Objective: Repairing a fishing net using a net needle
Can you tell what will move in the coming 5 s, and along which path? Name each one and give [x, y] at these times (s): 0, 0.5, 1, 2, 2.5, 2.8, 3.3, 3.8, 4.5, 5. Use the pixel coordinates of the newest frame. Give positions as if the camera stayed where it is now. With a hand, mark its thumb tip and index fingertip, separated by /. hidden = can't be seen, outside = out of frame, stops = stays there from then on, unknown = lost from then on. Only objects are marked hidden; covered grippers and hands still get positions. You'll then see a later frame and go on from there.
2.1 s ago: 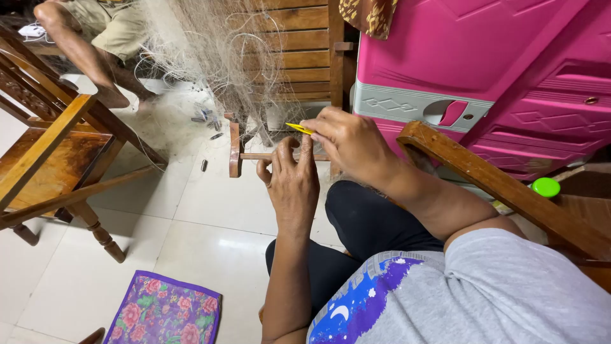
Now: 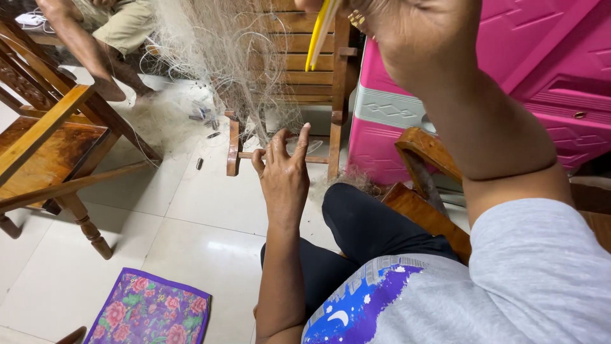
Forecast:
yellow net needle: hidden [324, 147] [311, 155] [304, 125] [315, 62] [291, 78] [375, 116] [370, 157] [372, 140] [382, 112]
left hand: [289, 161]/[305, 125] [299, 151]/[312, 133] [319, 151]/[309, 149] [304, 151]/[317, 131] [290, 163]/[310, 125] [295, 161]/[311, 125] [301, 154]/[317, 128] [303, 156]/[321, 127] [300, 153]/[318, 128] [298, 150]/[310, 125]

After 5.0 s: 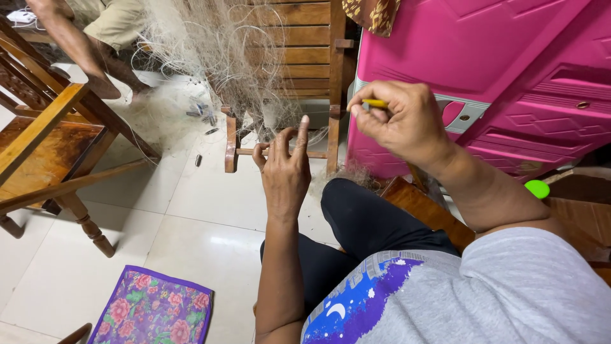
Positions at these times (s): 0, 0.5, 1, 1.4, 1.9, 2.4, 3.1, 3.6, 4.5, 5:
yellow net needle: [378, 104] [360, 159] [342, 169] [330, 141] [328, 130] [332, 136] [327, 117] [342, 136] [326, 167] [323, 174]
left hand: [295, 144]/[306, 118] [298, 146]/[287, 121] [268, 135]/[269, 135] [278, 127]/[279, 125] [256, 129]/[258, 120] [260, 133]/[258, 111] [259, 122]/[254, 116] [257, 127]/[249, 124] [268, 128]/[246, 143] [261, 133]/[245, 122]
right hand: [356, 113]/[351, 109] [336, 168]/[333, 167] [320, 177]/[318, 179] [314, 153]/[311, 159] [311, 151]/[305, 148] [315, 156]/[299, 157] [321, 126]/[321, 139] [326, 140]/[322, 147] [304, 170]/[302, 170] [299, 178]/[300, 179]

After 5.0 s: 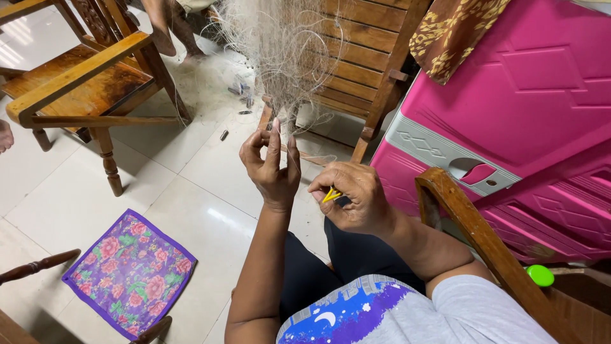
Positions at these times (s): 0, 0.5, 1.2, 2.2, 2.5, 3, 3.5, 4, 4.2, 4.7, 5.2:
yellow net needle: [333, 195] [322, 207] [332, 199] [332, 214] [332, 214] [331, 185] [331, 144] [331, 146] [329, 146] [328, 144] [327, 150]
left hand: [289, 136]/[278, 122] [302, 143]/[303, 136] [294, 151]/[305, 147] [309, 176]/[302, 146] [309, 172]/[302, 145] [303, 179]/[302, 149] [309, 163]/[296, 148] [315, 161]/[292, 145] [313, 158]/[296, 144] [321, 156]/[295, 145] [323, 159]/[294, 142]
right hand: [310, 191]/[310, 192] [302, 201]/[300, 202] [311, 204]/[310, 194] [311, 215]/[307, 209] [311, 216]/[307, 209] [329, 189]/[315, 181] [313, 136]/[312, 133] [312, 138]/[311, 135] [311, 136]/[310, 133] [310, 134]/[312, 133] [318, 142]/[318, 139]

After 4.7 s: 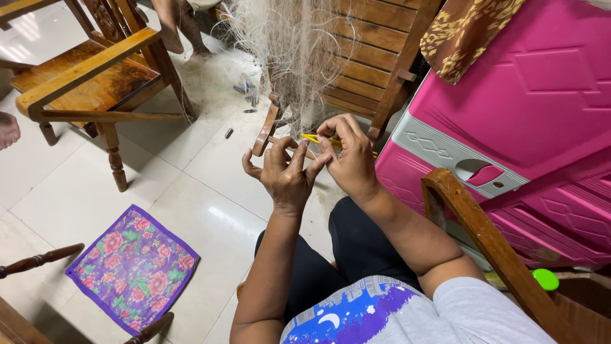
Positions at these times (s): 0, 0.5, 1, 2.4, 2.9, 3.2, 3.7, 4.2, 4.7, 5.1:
yellow net needle: [336, 144] [335, 150] [334, 148] [327, 133] [323, 132] [320, 132] [315, 133] [298, 132] [307, 165] [337, 197]
left hand: [329, 155]/[303, 144] [331, 158]/[302, 141] [335, 159]/[305, 143] [313, 157]/[307, 138] [274, 143]/[313, 141] [273, 145]/[314, 143] [269, 133]/[312, 145] [268, 133]/[307, 141] [301, 141]/[320, 145] [309, 152]/[317, 144]
right hand: [319, 134]/[320, 133] [326, 141]/[326, 139] [323, 138]/[324, 137] [313, 128]/[319, 126] [310, 127]/[318, 125] [310, 129]/[317, 127] [306, 132]/[309, 130] [291, 131]/[286, 125] [304, 191]/[302, 184] [337, 216]/[336, 215]

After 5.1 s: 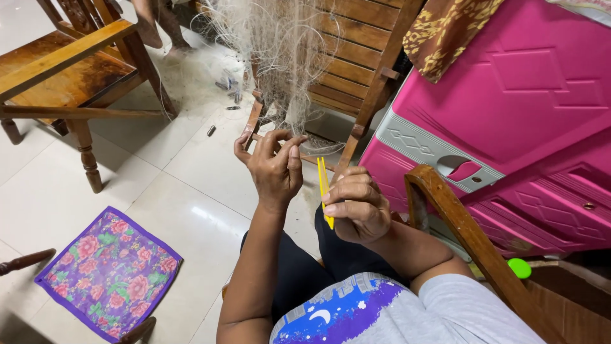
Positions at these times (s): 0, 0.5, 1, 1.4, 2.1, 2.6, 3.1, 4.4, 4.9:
yellow net needle: [326, 193] [354, 211] [418, 154] [394, 194] [371, 134] [367, 181] [358, 180] [353, 114] [353, 114]
translucent nylon fishing net: [277, 54] [281, 55] [283, 54] [278, 52] [276, 50] [280, 50] [283, 44] stops
left hand: [296, 148]/[304, 140] [299, 152]/[303, 137] [293, 146]/[295, 132] [294, 126]/[282, 143] [282, 131]/[282, 140] [310, 134]/[309, 141] [306, 134]/[302, 125] [294, 123]/[308, 119] [301, 125]/[312, 122]
right hand: [325, 212]/[325, 211] [361, 243]/[363, 235] [435, 161]/[446, 157] [427, 216]/[408, 209] [336, 125]/[346, 124] [337, 184]/[327, 181] [338, 179]/[325, 178] [323, 118]/[316, 105] [322, 116]/[319, 106]

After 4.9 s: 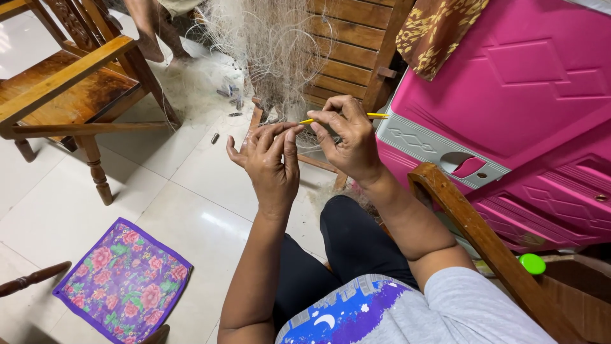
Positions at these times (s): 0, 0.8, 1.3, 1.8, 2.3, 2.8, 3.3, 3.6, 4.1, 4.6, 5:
yellow net needle: [344, 118] [346, 114] [322, 122] [361, 195] [341, 183] [334, 193] [319, 182] [311, 195] [249, 190] [201, 211] [198, 214]
translucent nylon fishing net: [272, 55] [271, 58] [269, 57] [269, 61] [274, 62] [266, 68] [257, 66] stops
left hand: [292, 132]/[304, 128] [290, 130]/[296, 133] [285, 132]/[302, 138] [290, 132]/[303, 138] [292, 130]/[305, 137] [294, 122]/[293, 127] [335, 189]/[337, 173] [307, 173]/[322, 183] [241, 178]/[261, 194] [175, 187]/[201, 201] [172, 189]/[199, 203]
right hand: [313, 121]/[309, 112] [305, 121]/[304, 117] [302, 131]/[305, 123] [381, 202]/[377, 198] [316, 181]/[313, 177] [315, 187]/[309, 187] [316, 207]/[312, 192] [328, 196]/[324, 163] [413, 253]/[408, 235] [433, 283]/[435, 268] [430, 288]/[434, 283]

